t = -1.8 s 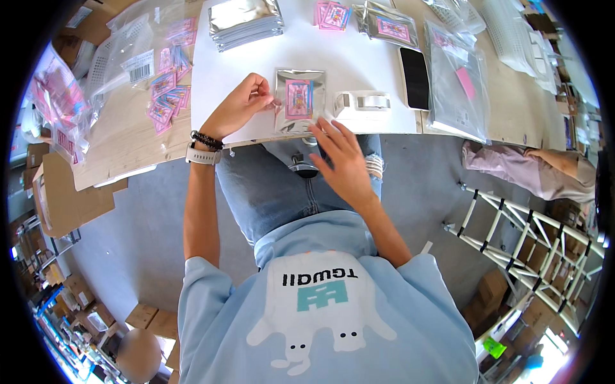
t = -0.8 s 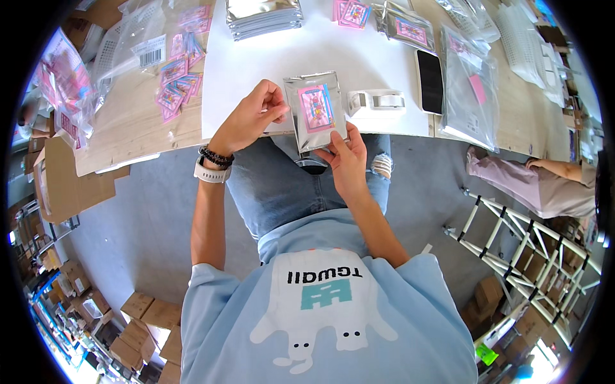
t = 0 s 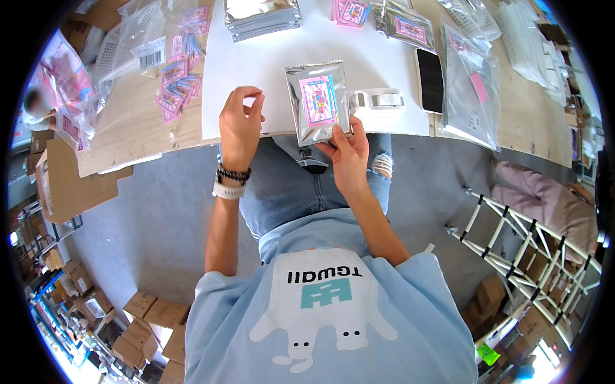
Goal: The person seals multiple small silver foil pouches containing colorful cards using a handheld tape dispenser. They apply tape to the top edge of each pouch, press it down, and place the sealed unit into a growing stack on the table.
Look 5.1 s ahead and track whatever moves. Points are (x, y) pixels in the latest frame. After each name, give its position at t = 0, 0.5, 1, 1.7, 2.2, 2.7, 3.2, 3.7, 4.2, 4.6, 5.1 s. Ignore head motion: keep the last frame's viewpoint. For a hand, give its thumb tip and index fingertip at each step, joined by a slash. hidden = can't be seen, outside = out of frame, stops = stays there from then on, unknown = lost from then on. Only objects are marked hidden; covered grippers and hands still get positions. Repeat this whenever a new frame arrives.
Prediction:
silver foil pouch with pink card: (318, 102) (316, 102) (319, 103) (317, 103) (319, 104) (298, 117) (265, 139) (219, 156) (217, 172) (224, 159) (418, 17)
white tape dispenser: (377, 102) (377, 102) (370, 103) (368, 103) (370, 106) (348, 113) (314, 129) (352, 98) stops
left hand: (263, 97)/(260, 94) (304, 100)/(309, 107) (314, 97)/(320, 95) (316, 97)/(322, 95) (316, 97)/(324, 95) (292, 111)/(303, 105) (257, 131)/(270, 125) (214, 156)/(224, 145) (220, 171)/(226, 159) (210, 166)/(225, 151) (266, 159)/(281, 146)
right hand: (337, 125)/(338, 114) (333, 126)/(335, 114) (363, 113)/(367, 88) (362, 120)/(361, 89) (364, 120)/(349, 85) (349, 133)/(327, 90) (320, 151)/(290, 103) (348, 104)/(342, 63) (249, 149)/(250, 150) (268, 152)/(262, 143) (446, 15)/(440, 9)

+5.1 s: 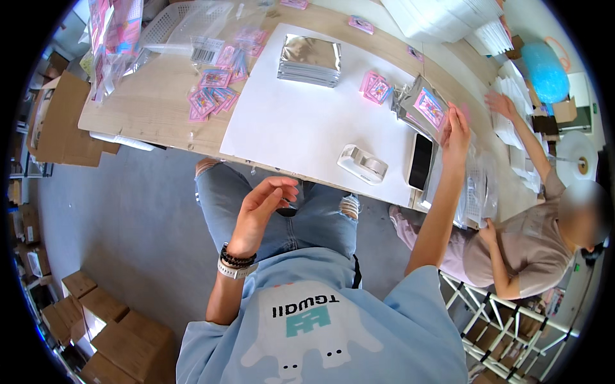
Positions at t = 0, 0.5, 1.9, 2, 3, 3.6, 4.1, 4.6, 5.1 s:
silver foil pouch with pink card: (428, 108) (417, 118) stops
white tape dispenser: (362, 164) (362, 164) (362, 164) (362, 164) (362, 164) (362, 164) (361, 163) (359, 165) (355, 187)
silver foil pouch: (311, 52) (311, 52) (285, 127) (288, 136) (288, 136) (288, 136) (288, 136) (288, 136) (301, 151)
colorful pink card: (378, 89) (378, 89) (378, 89) (378, 89) (299, 148) (288, 145) (295, 138) (295, 138) (300, 150)
left hand: (279, 190)/(294, 183) (293, 193)/(307, 193) (265, 199)/(278, 196) (265, 199)/(278, 196) (263, 179)/(277, 164) (268, 181)/(278, 157) (273, 178)/(286, 151) (272, 173)/(283, 144) (288, 162)/(291, 138)
right hand: (450, 111)/(447, 104) (372, 104)/(376, 89) (322, 126)/(322, 117) (333, 113)/(336, 105) (324, 153)/(315, 142) (295, 154)/(296, 140) (360, 171)/(370, 148) (357, 178)/(373, 150) (351, 203)/(368, 173)

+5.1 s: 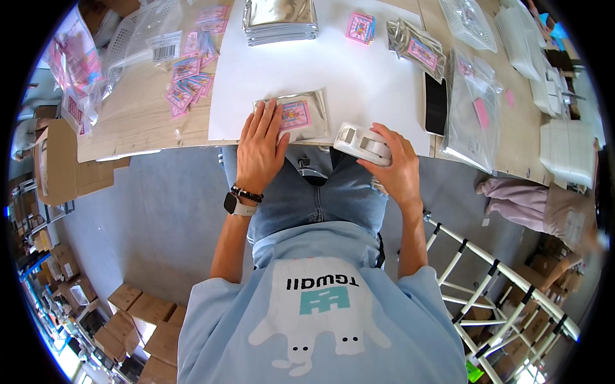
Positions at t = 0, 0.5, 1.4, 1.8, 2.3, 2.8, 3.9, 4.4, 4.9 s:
white tape dispenser: (363, 144) (353, 151) (303, 164) (324, 145) (364, 110) stops
silver foil pouch: (294, 116) (293, 122) (291, 122) (291, 122) (291, 122) (291, 120) (293, 121) (300, 134) (302, 132)
colorful pink card: (292, 115) (295, 124) (293, 123) (293, 123) (293, 123) (288, 119) (289, 122) (295, 137) (300, 133)
left hand: (284, 131)/(280, 105) (292, 142)/(291, 118) (276, 173)/(273, 168) (276, 160)/(273, 153) (257, 116)/(252, 111) (259, 121)/(255, 118) (260, 123)/(259, 117) (263, 132)/(265, 126) (263, 132)/(263, 128)
right hand: (363, 161)/(375, 126) (358, 167)/(366, 129) (321, 170)/(296, 140) (341, 157)/(327, 120) (372, 116)/(378, 89) (301, 159)/(294, 138) (295, 135)/(281, 150) (307, 138)/(294, 151) (310, 137)/(294, 151)

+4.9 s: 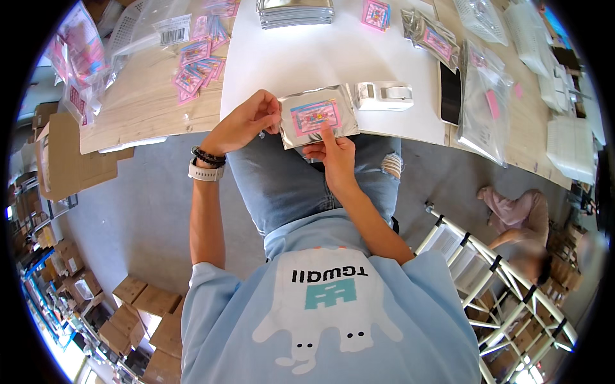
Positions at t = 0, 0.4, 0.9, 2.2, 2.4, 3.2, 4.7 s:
white tape dispenser: (384, 97) (384, 97) (384, 97) (384, 97) (384, 97) (371, 97) (362, 111)
silver foil pouch: (318, 116) (320, 106) (317, 104) (316, 102) (316, 102) (316, 94) (315, 81)
colorful pink card: (316, 117) (319, 108) (317, 105) (316, 104) (317, 105) (315, 95) (313, 82)
left hand: (278, 116)/(277, 112) (274, 113)/(270, 106) (272, 112)/(267, 103) (296, 107)/(296, 118) (306, 106)/(304, 115) (290, 95)/(304, 93) (341, 94)/(334, 88)
right hand: (326, 122)/(309, 136) (331, 112)/(316, 126) (327, 111)/(314, 123) (327, 111)/(310, 122) (326, 112)/(310, 128) (366, 111)/(358, 83) (356, 124)/(366, 96)

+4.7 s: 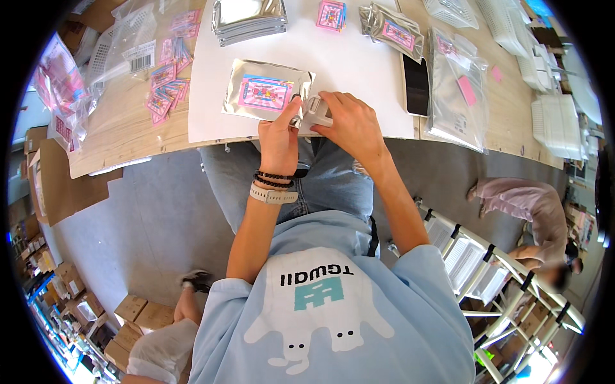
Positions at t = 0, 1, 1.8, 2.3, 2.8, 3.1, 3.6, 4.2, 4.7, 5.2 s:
white tape dispenser: (321, 114) (318, 112) (318, 115) (338, 109) (353, 112) (353, 112) (353, 112) (353, 112) (347, 115) (343, 138)
silver foil pouch: (268, 92) (267, 90) (269, 95) (241, 88) (225, 94) (236, 99) (232, 108) (229, 118) (275, 105) (293, 101)
colorful pink card: (265, 93) (264, 91) (267, 96) (237, 89) (224, 100) (234, 102) (227, 110) (227, 122) (272, 104) (290, 102)
left hand: (296, 100)/(290, 95) (295, 99)/(289, 93) (298, 106)/(296, 99) (274, 98)/(274, 93) (263, 106)/(266, 101) (260, 114)/(262, 102) (246, 117)/(257, 111) (234, 127)/(246, 127) (269, 104)/(244, 82) (314, 125)/(322, 116)
right hand: (318, 128)/(324, 99) (315, 126)/(316, 92) (315, 131)/(305, 98) (333, 116)/(333, 82) (283, 116)/(283, 108) (287, 115)/(282, 114) (301, 117)/(299, 114) (275, 134)/(270, 132) (345, 124)/(353, 104) (344, 152)/(352, 121)

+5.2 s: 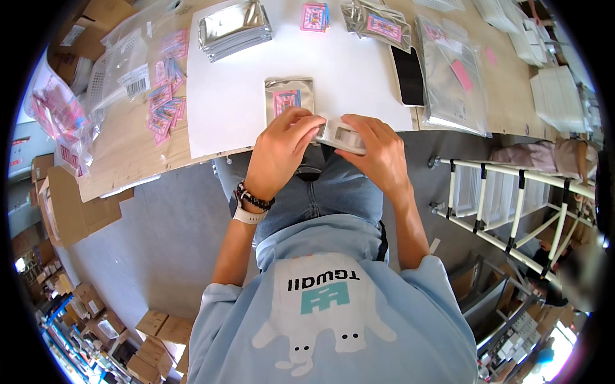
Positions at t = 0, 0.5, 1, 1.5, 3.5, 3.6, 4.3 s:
white tape dispenser: (342, 136) (336, 148) (321, 147) (354, 107) stops
left hand: (311, 127)/(318, 117) (314, 147)/(315, 140) (293, 153)/(290, 147) (257, 106)/(251, 97) (250, 111)/(246, 108) (249, 112)/(247, 109) (287, 107)/(297, 111)
right hand: (344, 150)/(348, 119) (342, 162)/(340, 131) (332, 159)/(319, 129) (363, 115)/(362, 85) (315, 135)/(314, 121) (315, 134)/(314, 121) (315, 135)/(312, 125)

